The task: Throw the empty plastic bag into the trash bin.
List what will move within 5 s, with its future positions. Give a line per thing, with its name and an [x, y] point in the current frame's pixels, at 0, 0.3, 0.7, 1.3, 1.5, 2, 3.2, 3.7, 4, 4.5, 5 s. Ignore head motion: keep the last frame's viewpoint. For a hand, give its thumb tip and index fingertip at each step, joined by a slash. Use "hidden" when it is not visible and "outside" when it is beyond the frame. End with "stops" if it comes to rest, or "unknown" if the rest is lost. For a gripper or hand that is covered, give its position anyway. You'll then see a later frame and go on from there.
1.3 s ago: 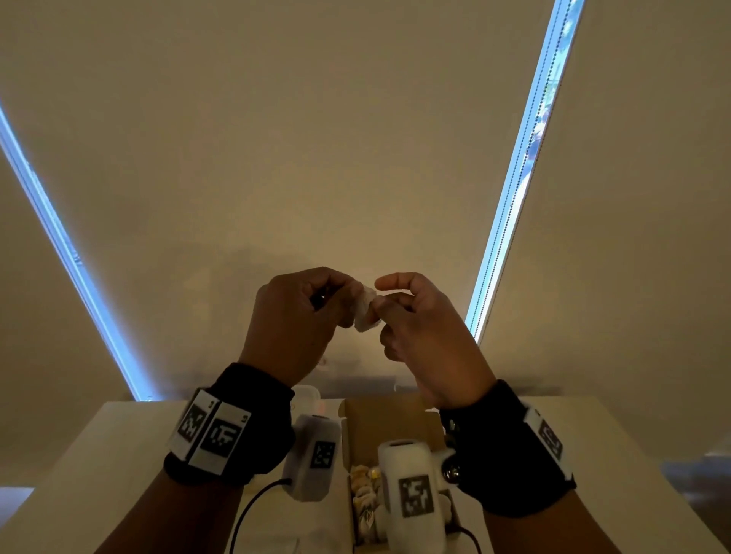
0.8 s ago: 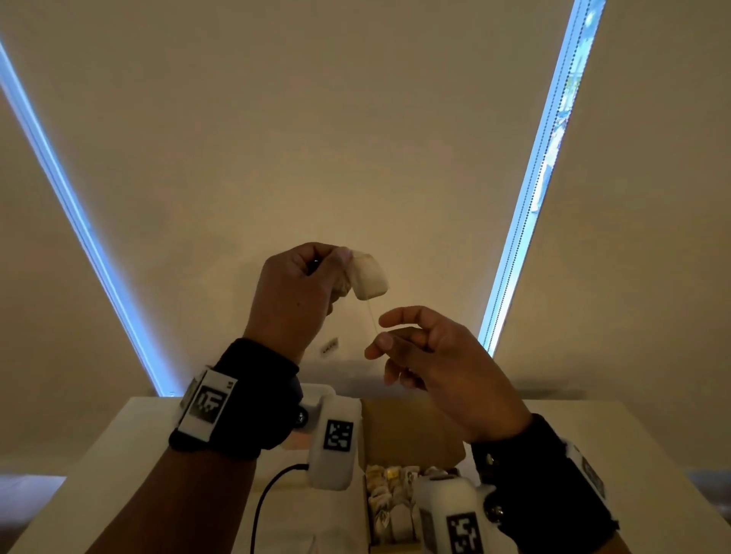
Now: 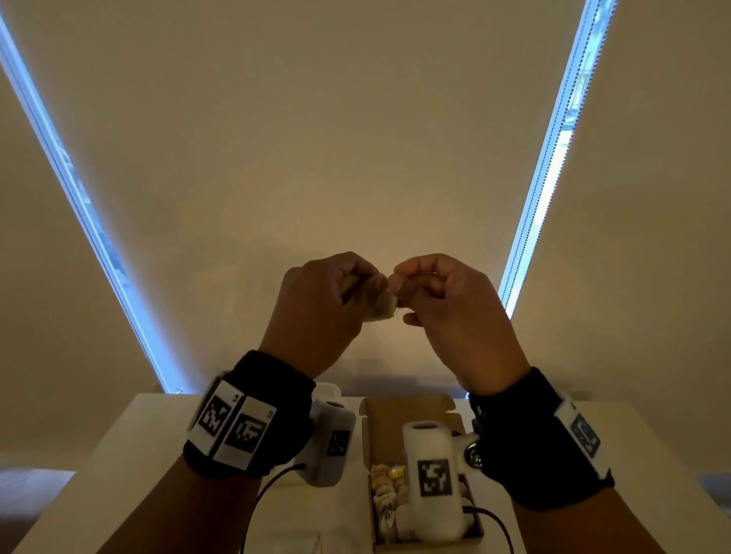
tan tea bag with YATE tag: [372, 304] [370, 282] [377, 280] [344, 306] [356, 311] [360, 266] [371, 322] [380, 289] [372, 283] [381, 307] [408, 324]
white tea bag: [386, 305] [421, 290] [407, 335] [439, 321] [439, 313] hidden [427, 325] [431, 288] [412, 306] [414, 307] hidden
left hand: [381, 276]/[383, 284] [353, 272]/[376, 262] [361, 251]/[383, 254] [346, 278]/[358, 284] [367, 277]/[373, 284] [357, 231]/[367, 248] [370, 285]/[384, 296] [375, 264]/[390, 262] [356, 270]/[360, 261] [370, 290]/[369, 273] [404, 307]/[393, 286]
right hand: [394, 278]/[396, 272] [426, 283]/[425, 261] [399, 327]/[376, 300] [433, 266]/[414, 295] [435, 253]/[405, 280] [365, 332]/[356, 375] [389, 289]/[371, 292] [378, 273]/[397, 257] [398, 288]/[404, 263] [411, 306]/[420, 289] [440, 310]/[426, 305]

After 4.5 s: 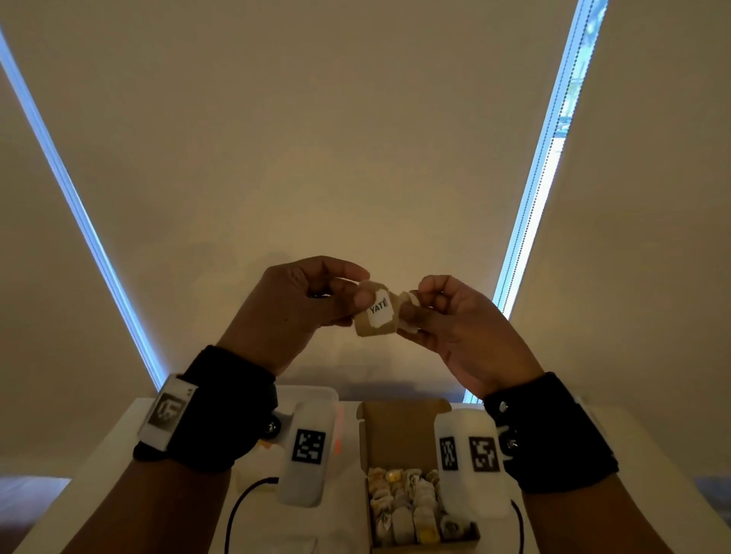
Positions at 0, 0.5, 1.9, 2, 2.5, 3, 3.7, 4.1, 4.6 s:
tan tea bag with YATE tag: [376, 311] [402, 327] [459, 552] [461, 531] [449, 525] [457, 520] [457, 520] hidden hidden
left hand: [365, 294]/[364, 278] [398, 310]/[388, 290] outside/[458, 546] outside/[448, 538] outside/[442, 528] outside outside outside outside
right hand: [405, 309]/[413, 293] [433, 314]/[419, 309] outside/[462, 538] [469, 540]/[464, 521] [459, 521]/[447, 520] outside/[396, 546] outside outside outside

